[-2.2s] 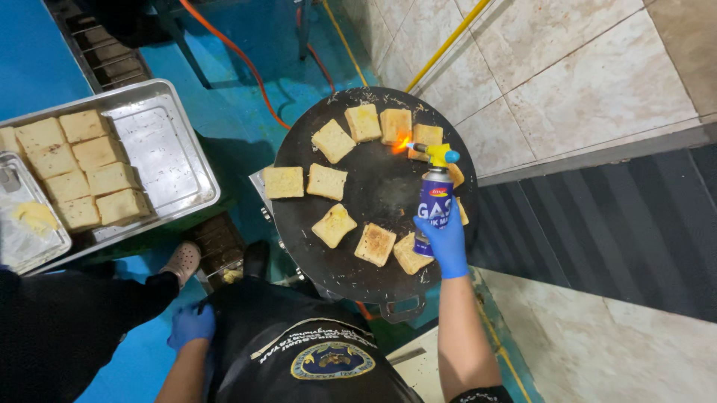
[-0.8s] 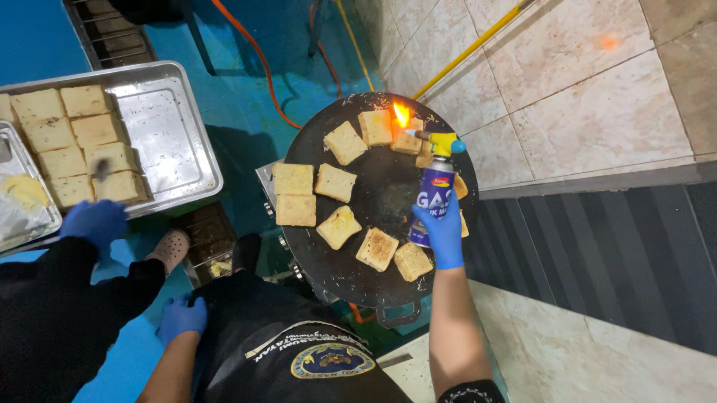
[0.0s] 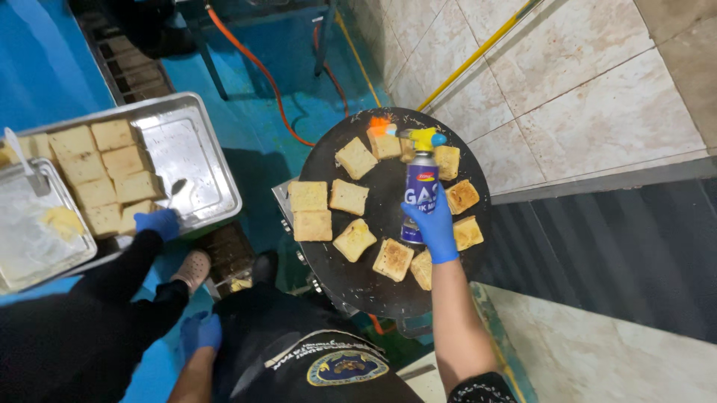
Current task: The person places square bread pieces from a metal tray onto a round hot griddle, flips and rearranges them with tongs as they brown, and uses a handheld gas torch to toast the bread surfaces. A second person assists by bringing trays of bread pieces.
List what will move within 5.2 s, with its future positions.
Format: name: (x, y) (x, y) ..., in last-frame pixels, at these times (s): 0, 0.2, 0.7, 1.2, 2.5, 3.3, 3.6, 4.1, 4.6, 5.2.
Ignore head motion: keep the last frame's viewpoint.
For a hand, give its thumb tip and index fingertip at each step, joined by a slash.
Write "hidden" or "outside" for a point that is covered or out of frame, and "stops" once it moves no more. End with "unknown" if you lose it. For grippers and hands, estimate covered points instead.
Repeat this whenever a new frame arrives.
gas torch with blue canister and yellow head: (420, 190) (412, 195) (413, 209) (416, 220) (391, 227) (401, 217) (394, 243) (385, 249) (393, 266) (395, 279)
left hand: (217, 307)/(207, 304) (216, 308)/(206, 305) (211, 305)/(201, 301) (210, 300)/(201, 298) (212, 304)/(200, 300) (215, 306)/(203, 303) (217, 306)/(205, 303) (221, 306)/(206, 302) (224, 309)/(212, 305) (237, 297)/(225, 292)
right hand: (405, 207)/(426, 180) (398, 212)/(420, 184) (396, 227)/(420, 199) (398, 235)/(424, 210) (378, 244)/(396, 214) (386, 239)/(408, 206) (380, 263)/(398, 231) (373, 272)/(390, 235) (382, 289)/(396, 254) (383, 300)/(400, 264)

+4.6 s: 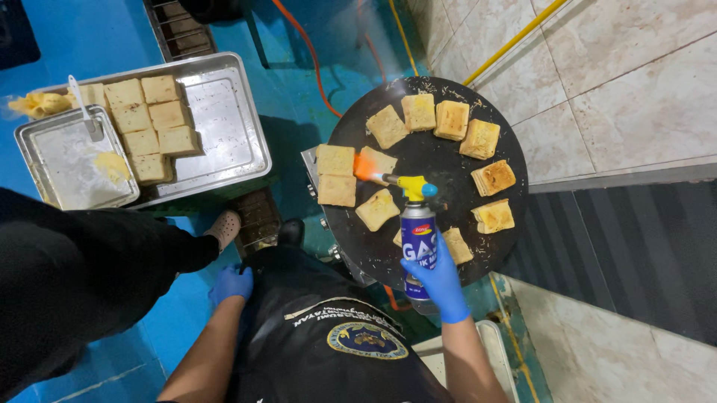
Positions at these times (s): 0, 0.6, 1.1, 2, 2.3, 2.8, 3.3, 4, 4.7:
gas torch with blue canister and yellow head: (419, 241) (419, 254) (423, 243) (412, 280) (406, 300) (404, 300) (415, 276) (416, 291) (397, 329)
left hand: (250, 266)/(239, 262) (263, 257)/(252, 251) (263, 253)/(253, 246) (269, 254)/(259, 247) (273, 258)/(264, 250) (272, 259)/(264, 252) (272, 260)/(263, 251) (283, 248)/(276, 241) (296, 247)/(288, 242)
right hand: (404, 262)/(423, 228) (405, 273)/(426, 239) (406, 262)/(430, 232) (396, 301)/(424, 264) (393, 322)/(418, 279) (390, 324)/(415, 280) (396, 299)/(425, 263) (396, 311)/(418, 286) (371, 332)/(412, 322)

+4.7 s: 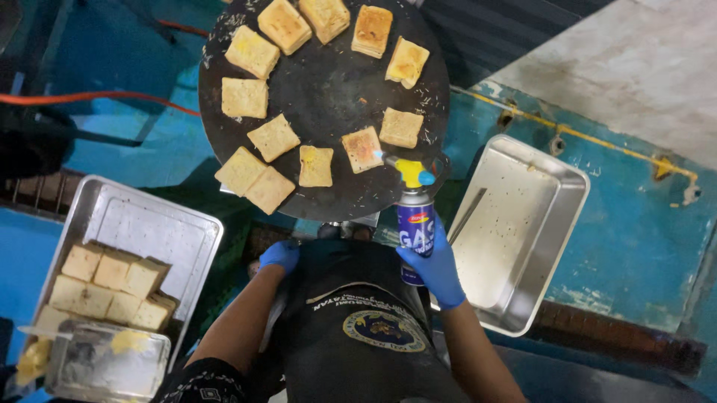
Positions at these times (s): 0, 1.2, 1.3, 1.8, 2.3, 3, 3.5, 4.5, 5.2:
gas torch with blue canister and yellow head: (416, 227) (403, 243) (409, 250) (478, 337) outside outside outside hidden hidden
metal tongs: (467, 216) (467, 216) (467, 216) (467, 216) (467, 216) (467, 216) (467, 216) (481, 224) (407, 200)
square bread piece with dark specks: (363, 149) (363, 149) (363, 149) (363, 149) (363, 149) (363, 149) (363, 149) (363, 149) (376, 140)
left hand: (301, 243)/(294, 245) (408, 264)/(410, 239) (415, 272)/(417, 244) (459, 361)/(464, 326) outside outside/(499, 394) (341, 261)/(327, 242) (310, 287)/(298, 278) (371, 146)/(370, 131)
right hand: (399, 251)/(423, 210) (389, 277)/(421, 241) (406, 285)/(431, 253) (492, 354)/(502, 362) outside outside outside (468, 230)/(476, 227) (414, 222)/(415, 231)

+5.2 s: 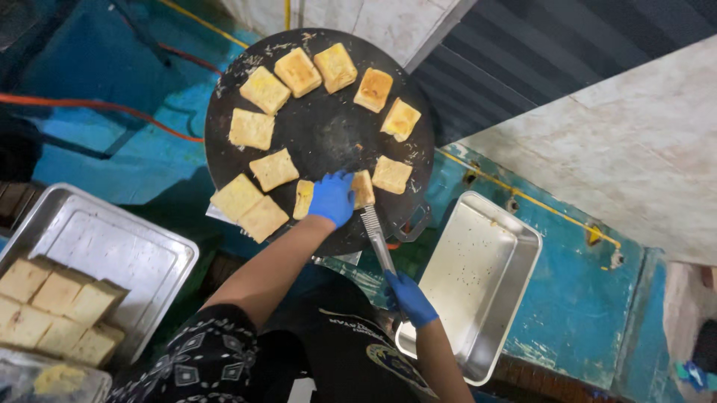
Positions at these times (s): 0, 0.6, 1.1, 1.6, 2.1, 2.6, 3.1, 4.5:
metal tongs: (381, 249) (393, 238) (399, 250) (435, 209) (433, 191) (442, 181) (424, 151) (418, 107)
square bread piece: (392, 175) (392, 175) (392, 175) (392, 175) (387, 163) (375, 175) stops
left hand: (352, 193)/(353, 179) (337, 192)/(345, 179) (331, 199)/(338, 181) (365, 188)/(367, 168) (354, 183)/(358, 168) (353, 190)/(348, 166) (361, 199)/(357, 177) (394, 235)/(393, 221)
right hand: (387, 271)/(386, 281) (406, 278)/(414, 252) (408, 289)/(416, 265) (456, 227)/(453, 225) (460, 213)/(455, 188) (462, 210)/(459, 190) (442, 165)/(440, 172) (436, 114)/(437, 124)

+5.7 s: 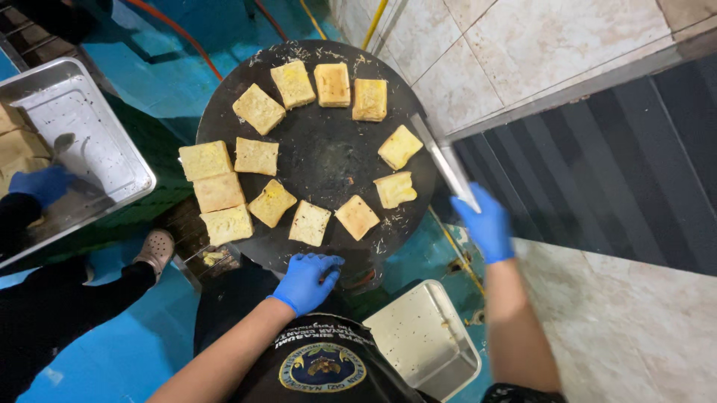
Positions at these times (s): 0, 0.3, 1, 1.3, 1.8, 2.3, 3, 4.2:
metal tongs: (446, 165) (383, 162) (402, 148) (388, 156) (348, 162) (348, 135) (354, 132) (335, 149)
square bread piece: (370, 100) (370, 100) (397, 88) (378, 105) stops
left hand: (336, 275)/(341, 264) (332, 273)/(337, 261) (296, 267)/(303, 252) (277, 264)/(285, 252) (247, 257)/(255, 246) (238, 258)/(244, 247) (248, 252)/(256, 241) (249, 262)/(258, 250)
right hand: (455, 199)/(469, 185) (389, 181)/(379, 187) (393, 178)/(402, 174) (400, 205)/(406, 176) (345, 188)/(344, 190) (341, 161)/(341, 162) (377, 179)/(376, 148) (346, 170)/(341, 173)

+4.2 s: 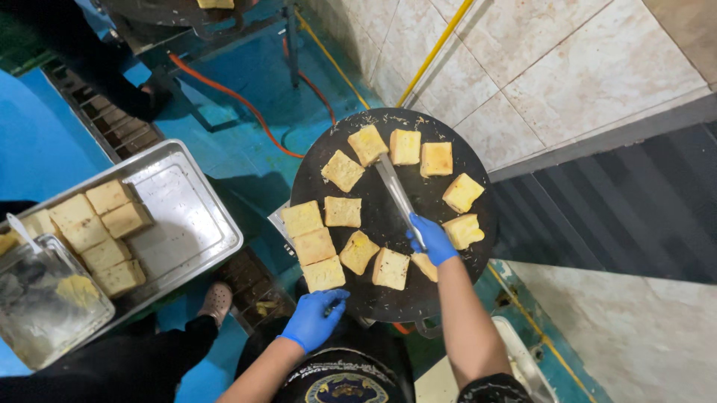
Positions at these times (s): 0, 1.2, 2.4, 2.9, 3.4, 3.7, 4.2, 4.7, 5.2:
metal tongs: (398, 196) (390, 178) (408, 200) (383, 201) (393, 181) (392, 179) (398, 199) (389, 200) (405, 223)
square buttered bread piece: (367, 144) (363, 129) (370, 146) stops
square pale bread piece: (343, 171) (343, 171) (343, 171) (343, 171) (345, 149) (351, 180) stops
left hand: (342, 306)/(347, 294) (342, 305)/(346, 293) (343, 301)/(348, 289) (335, 307)/(339, 295) (345, 303)/(350, 292) (352, 306)/(357, 295) (351, 312)/(358, 300) (353, 311)/(361, 298) (331, 261)/(333, 251)
right hand: (411, 214)/(403, 217) (402, 194)/(394, 202) (422, 233)/(427, 217) (404, 211)/(399, 219) (415, 204)/(419, 187) (433, 205)/(421, 180) (431, 233)/(425, 208) (422, 231)/(414, 205) (426, 248)/(427, 233)

